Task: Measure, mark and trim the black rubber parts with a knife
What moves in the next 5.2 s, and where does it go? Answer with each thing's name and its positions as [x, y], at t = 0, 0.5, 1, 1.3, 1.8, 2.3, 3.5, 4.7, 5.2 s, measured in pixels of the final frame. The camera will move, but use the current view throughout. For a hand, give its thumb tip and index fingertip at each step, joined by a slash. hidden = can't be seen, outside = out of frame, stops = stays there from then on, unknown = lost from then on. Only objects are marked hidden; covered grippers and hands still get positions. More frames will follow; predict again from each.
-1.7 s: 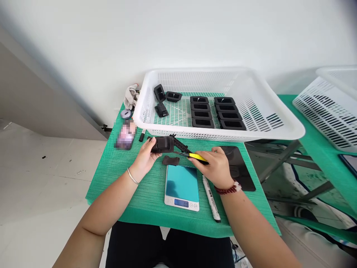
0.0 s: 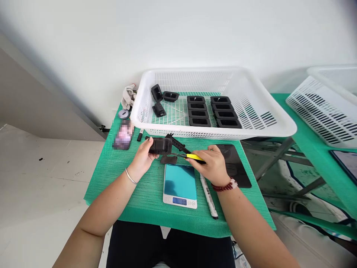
black rubber part: [160, 146] [161, 150] [159, 154] [159, 162] [160, 163] [162, 158] [157, 154] [158, 155] [160, 157]
left hand: [152, 137]/[154, 143] [153, 138]/[154, 147] [151, 141]/[155, 147] [157, 146]/[162, 152] [160, 149]/[163, 155] [159, 147]/[163, 152] [145, 135]/[158, 145] [147, 135]/[160, 146] [151, 138]/[163, 147]
right hand: [189, 156]/[192, 155] [191, 153]/[195, 151] [188, 158]/[192, 157] [186, 160]/[191, 159] [185, 162]/[190, 161] [186, 157]/[190, 156] [183, 162]/[187, 160] [185, 159]/[188, 157] [189, 154]/[193, 153]

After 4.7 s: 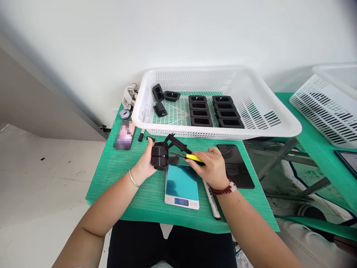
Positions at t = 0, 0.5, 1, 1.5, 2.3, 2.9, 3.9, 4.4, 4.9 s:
black rubber part: [160, 156] [162, 158] [155, 146] [159, 142] [150, 141] [152, 140] [161, 145] stops
yellow utility knife: [194, 158] [197, 154] [207, 150] [205, 156] [200, 150] [212, 151] stops
black caliper: [181, 145] [181, 145] [181, 145] [181, 145] [181, 145] [183, 146] [178, 156] stops
left hand: [149, 135]/[161, 146] [152, 138]/[164, 147] [149, 140]/[153, 136] [153, 137]/[156, 134] [148, 133]/[156, 133] [148, 134]/[153, 133] [156, 138]/[161, 135] [158, 142]/[165, 134] [155, 142]/[167, 137]
right hand: [187, 159]/[190, 157] [191, 154]/[195, 153] [199, 148]/[203, 148] [198, 150]/[205, 149] [191, 146]/[200, 145] [182, 148]/[186, 144] [179, 161]/[180, 149] [181, 158]/[190, 154] [183, 158]/[187, 148]

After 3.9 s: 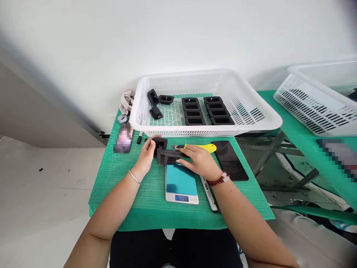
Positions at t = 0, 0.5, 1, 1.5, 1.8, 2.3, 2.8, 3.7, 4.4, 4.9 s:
black rubber part: [159, 145] [160, 145] [161, 146] [156, 144] [157, 144] [156, 145] [157, 145] [157, 144] [150, 141] [158, 146]
black caliper: [175, 156] [176, 155] [175, 154] [174, 154] [176, 150] [172, 152] [172, 152] [172, 152] [178, 147] [179, 147]
left hand: [154, 139]/[158, 136] [155, 143]/[161, 135] [152, 142]/[164, 138] [150, 140]/[156, 135] [146, 138]/[154, 136] [144, 139]/[153, 138] [144, 140]/[157, 138] [148, 141]/[157, 138] [140, 137]/[153, 131] [157, 150]/[156, 136]
right hand: [177, 160]/[177, 149] [178, 157]/[186, 153] [180, 156]/[183, 147] [179, 156]/[182, 147] [181, 154]/[183, 144] [181, 156]/[181, 147] [183, 157]/[179, 151] [182, 157]/[178, 152] [183, 155]/[188, 142] [180, 155]/[190, 151]

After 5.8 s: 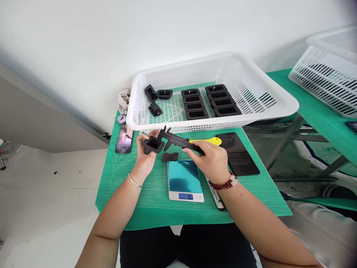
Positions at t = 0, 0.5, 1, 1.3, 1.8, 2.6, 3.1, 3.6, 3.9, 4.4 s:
black rubber part: [153, 145] [156, 147] [151, 142] [151, 142] [153, 142] [154, 149] [154, 150] [165, 151] [173, 152] [174, 152]
left hand: [155, 151]/[149, 140] [159, 156]/[151, 142] [140, 136]/[156, 133] [139, 137]/[154, 132] [141, 137]/[155, 133] [150, 139]/[156, 141] [157, 141]/[158, 145] unknown
right hand: [184, 149]/[192, 145] [183, 149]/[199, 152] [188, 145]/[193, 140] [185, 147]/[195, 145] [186, 146]/[199, 148] [187, 147]/[193, 147] [186, 148]/[200, 153] [192, 145]/[201, 150] [188, 145]/[194, 141] [185, 147]/[198, 151]

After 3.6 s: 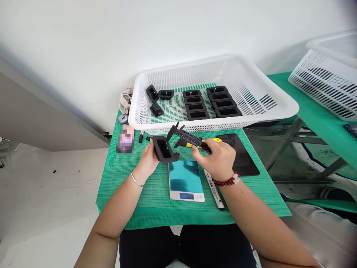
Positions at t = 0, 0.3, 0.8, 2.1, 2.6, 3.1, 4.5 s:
black rubber part: [167, 151] [175, 152] [175, 152] [151, 144] [159, 145] [159, 146] [171, 147]
black caliper: [190, 138] [187, 137] [186, 141] [165, 137] stops
right hand: [194, 145]/[202, 150] [190, 145]/[195, 141] [187, 147]/[200, 151] [180, 153]/[177, 151] [177, 157]/[173, 159] [181, 156]/[177, 149] [185, 145]/[188, 140]

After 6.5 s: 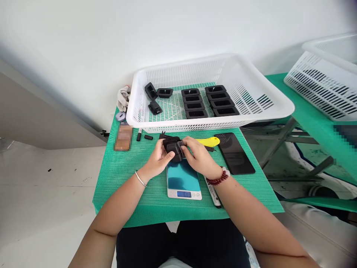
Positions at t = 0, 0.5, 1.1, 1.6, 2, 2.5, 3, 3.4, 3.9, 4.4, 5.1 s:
black rubber part: [173, 150] [173, 150] [173, 149] [172, 148] [171, 149] [183, 139] [173, 140] [172, 147] [173, 152] stops
dark sandpaper scrap: [181, 149] [181, 149] [181, 148] [180, 148] [179, 147] [190, 138] [194, 136] [189, 141] [184, 144] [183, 144] [182, 148]
left hand: [174, 152]/[172, 143] [171, 150]/[171, 143] [173, 149]/[173, 141] [169, 147]/[172, 141] [170, 149]/[170, 141] [178, 155]/[175, 149] [170, 150]/[174, 142] [167, 150]/[171, 145] [177, 158]/[173, 152] [176, 155]/[172, 152] [174, 154]/[171, 151]
right hand: [182, 146]/[183, 151] [181, 149]/[181, 152] [181, 147]/[183, 153] [179, 149]/[180, 152] [179, 148]/[180, 152] [190, 138]/[193, 147] [198, 134]/[194, 140] [192, 138]/[187, 144] [182, 144]/[188, 151] [183, 144]/[189, 151] [181, 148]/[183, 154]

